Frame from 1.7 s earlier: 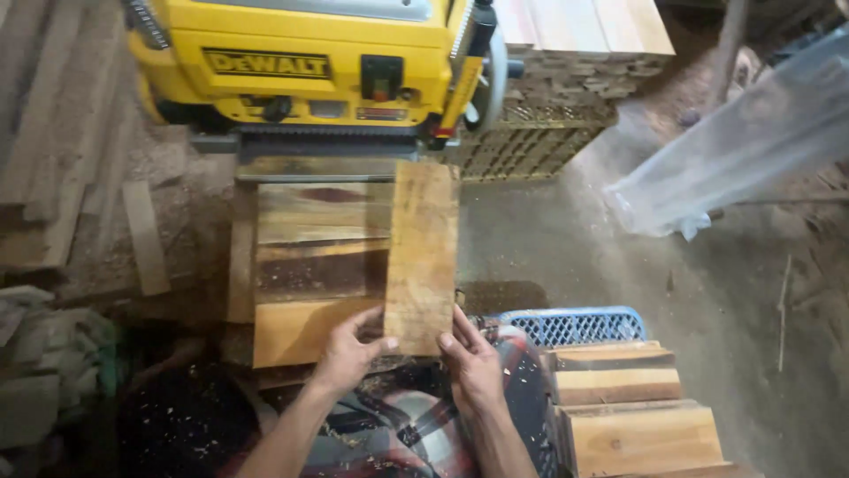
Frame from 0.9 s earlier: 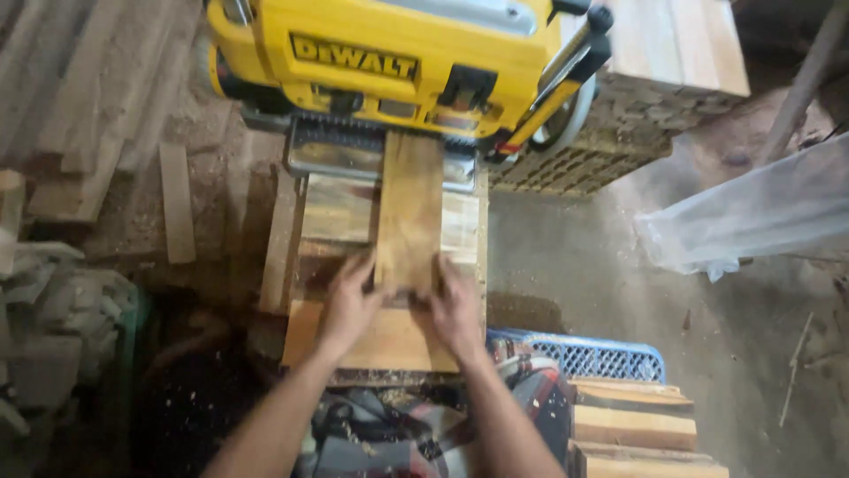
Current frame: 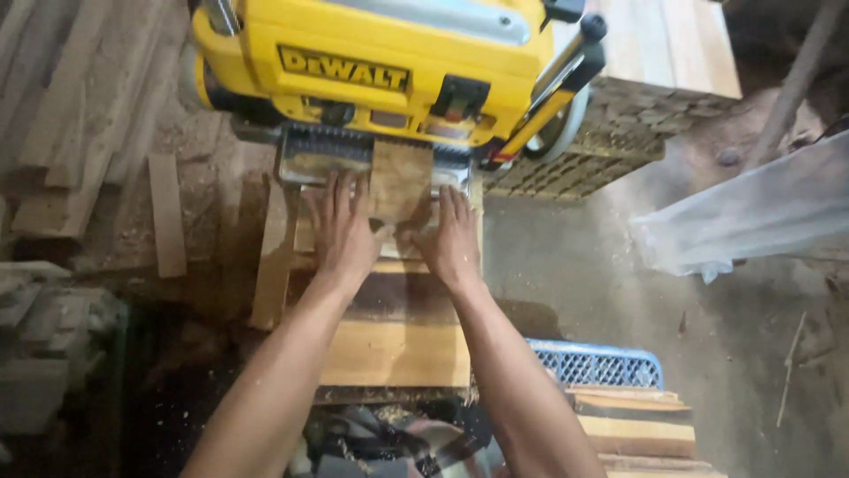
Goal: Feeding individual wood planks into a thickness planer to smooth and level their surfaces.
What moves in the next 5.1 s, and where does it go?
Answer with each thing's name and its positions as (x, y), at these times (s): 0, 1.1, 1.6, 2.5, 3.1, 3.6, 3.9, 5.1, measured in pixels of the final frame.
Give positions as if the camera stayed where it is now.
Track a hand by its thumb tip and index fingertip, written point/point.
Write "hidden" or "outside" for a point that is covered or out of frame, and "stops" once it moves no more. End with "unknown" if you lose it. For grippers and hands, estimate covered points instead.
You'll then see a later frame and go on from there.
tan wood plank: (401, 175) (398, 150) hidden hidden hidden hidden hidden hidden
left hand: (391, 231)/(365, 180) (388, 241)/(349, 199) (406, 256)/(369, 202) (406, 258)/(360, 191) (404, 254)/(357, 186) (404, 246)/(354, 185) stops
right hand: (412, 240)/(442, 188) (414, 262)/(453, 233) (405, 247)/(443, 210) (401, 238)/(440, 205) (405, 238)/(448, 200) stops

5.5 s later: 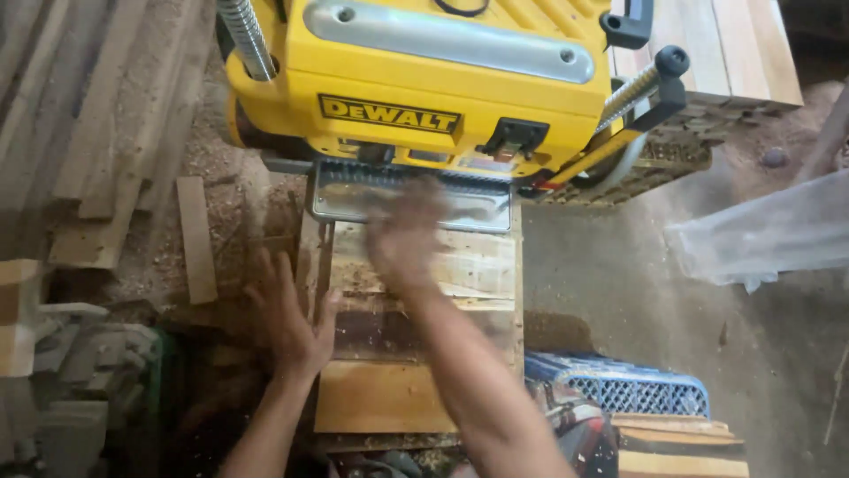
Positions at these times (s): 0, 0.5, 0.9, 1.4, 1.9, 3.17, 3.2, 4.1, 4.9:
yellow-orange wood plank: outside outside outside outside outside outside outside outside (672, 461)
left hand: (335, 292)/(279, 253) (352, 269)/(304, 230) (371, 278)/(329, 238) (415, 286)/(382, 244) (385, 265)/(368, 220) (480, 329)/(428, 310) (509, 341)/(443, 307) outside (679, 473)/outside
right hand: (363, 205)/(397, 167) (449, 290)/(441, 259) (344, 303)/(378, 288) (537, 274)/(567, 261) (493, 295)/(518, 269) (653, 447)/(667, 431) (653, 453)/(666, 439) outside outside

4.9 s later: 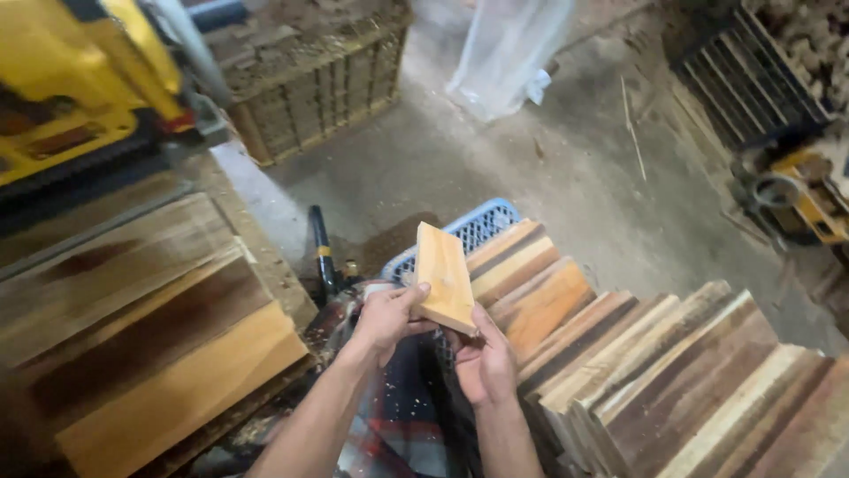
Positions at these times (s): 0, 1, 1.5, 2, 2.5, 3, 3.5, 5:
yellow-orange wood plank: (444, 278) (178, 374) (106, 396) (93, 379) (111, 307) (107, 270) (99, 244) (91, 244)
left hand: (427, 286)/(435, 295) (173, 401)/(177, 385) (73, 417)/(155, 403) (105, 415)/(142, 367) (189, 427)/(99, 360) (171, 374)/(101, 327) (154, 320)/(75, 287) (146, 323)/(40, 243)
right hand: (475, 308)/(459, 295) (224, 436)/(228, 388) outside/(179, 411) outside/(182, 390) (203, 381)/(205, 314) (194, 348)/(195, 292) (168, 307)/(165, 255) (162, 320)/(118, 208)

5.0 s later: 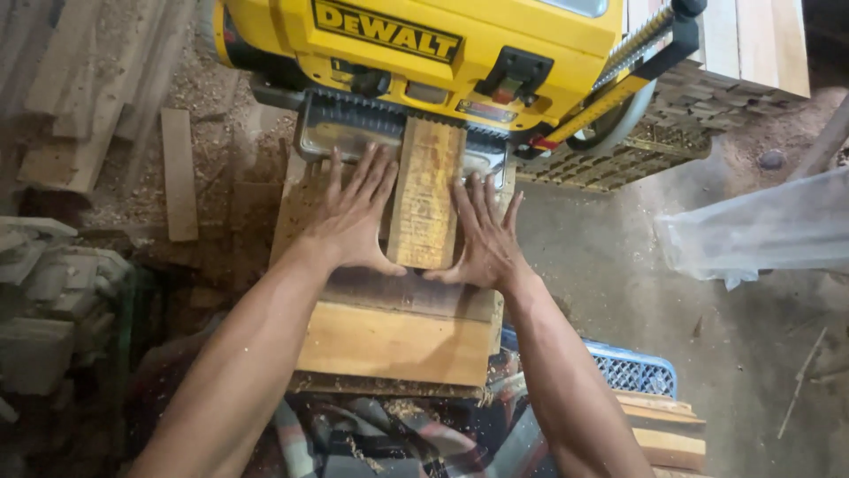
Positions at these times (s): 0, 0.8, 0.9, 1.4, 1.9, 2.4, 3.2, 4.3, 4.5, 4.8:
yellow-orange wood plank: (427, 194) (431, 152) (431, 151) (432, 141) (435, 132) hidden hidden hidden hidden hidden
left hand: (407, 276)/(396, 167) (408, 203)/(397, 154) (410, 199)/(399, 155) (416, 169)/(405, 158) (414, 178)/(401, 149) (431, 209)/(394, 156) (432, 207)/(395, 157) (425, 198)/(395, 152) stops
right hand: (421, 285)/(456, 179) (427, 213)/(464, 157) (429, 204)/(465, 160) (439, 172)/(466, 158) (458, 176)/(466, 163) (428, 208)/(462, 165) (430, 199)/(461, 166) (431, 189)/(471, 161) (430, 189)/(466, 162) (431, 197)/(460, 167)

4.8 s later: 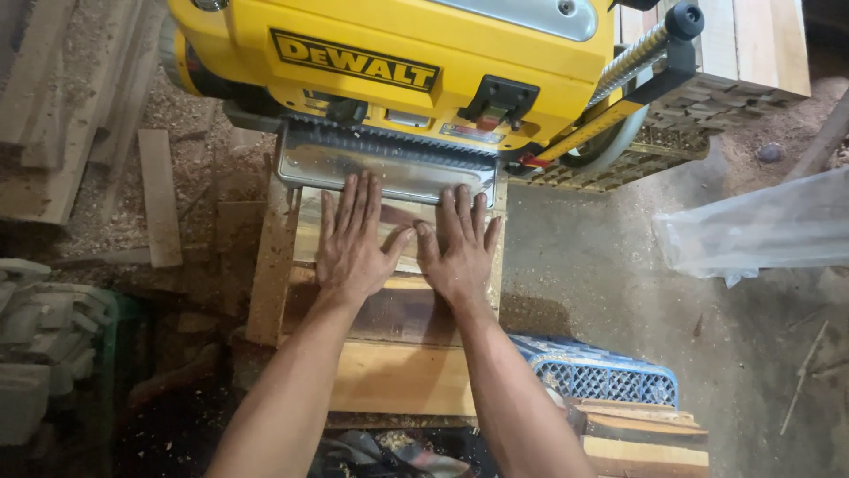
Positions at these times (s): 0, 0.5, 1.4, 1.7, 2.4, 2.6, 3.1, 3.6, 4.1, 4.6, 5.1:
left hand: (415, 230)/(378, 179) (415, 230)/(379, 181) (413, 231)/(379, 182) (412, 234)/(377, 183) (268, 251)/(215, 209) (352, 266)/(298, 219) (461, 330)/(426, 229) (542, 384)/(520, 298) outside outside outside
right hand: (417, 226)/(447, 192) (418, 225)/(446, 192) (416, 228)/(445, 191) (418, 228)/(449, 191) (257, 265)/(257, 216) (481, 266)/(505, 237) (516, 325)/(537, 300) (605, 415)/(617, 398) outside outside outside

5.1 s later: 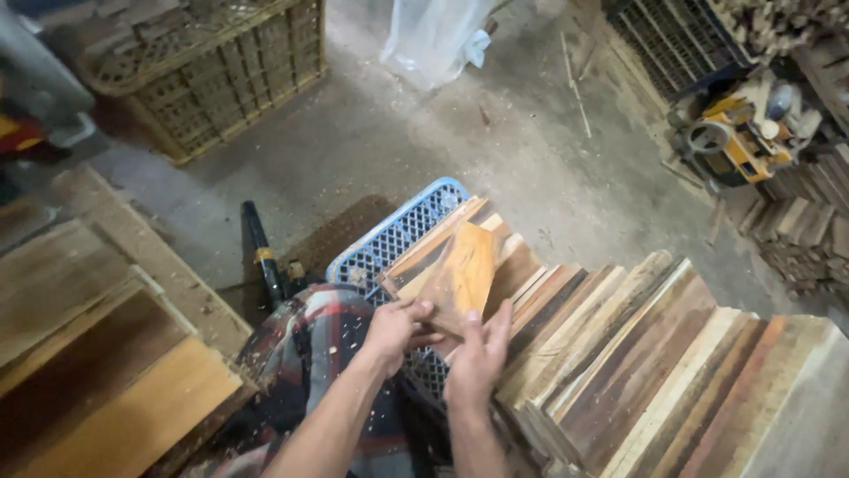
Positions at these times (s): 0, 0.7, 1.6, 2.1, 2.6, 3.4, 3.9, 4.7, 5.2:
orange and brown wood plank: (460, 276) (409, 267) outside outside outside outside outside outside hidden
left hand: (431, 304)/(437, 303) (371, 309)/(386, 305) outside outside outside outside outside outside outside
right hand: (476, 315)/(509, 304) (434, 319)/(426, 300) (80, 400)/(81, 350) outside (89, 449)/(62, 404) (2, 317)/outside outside outside outside

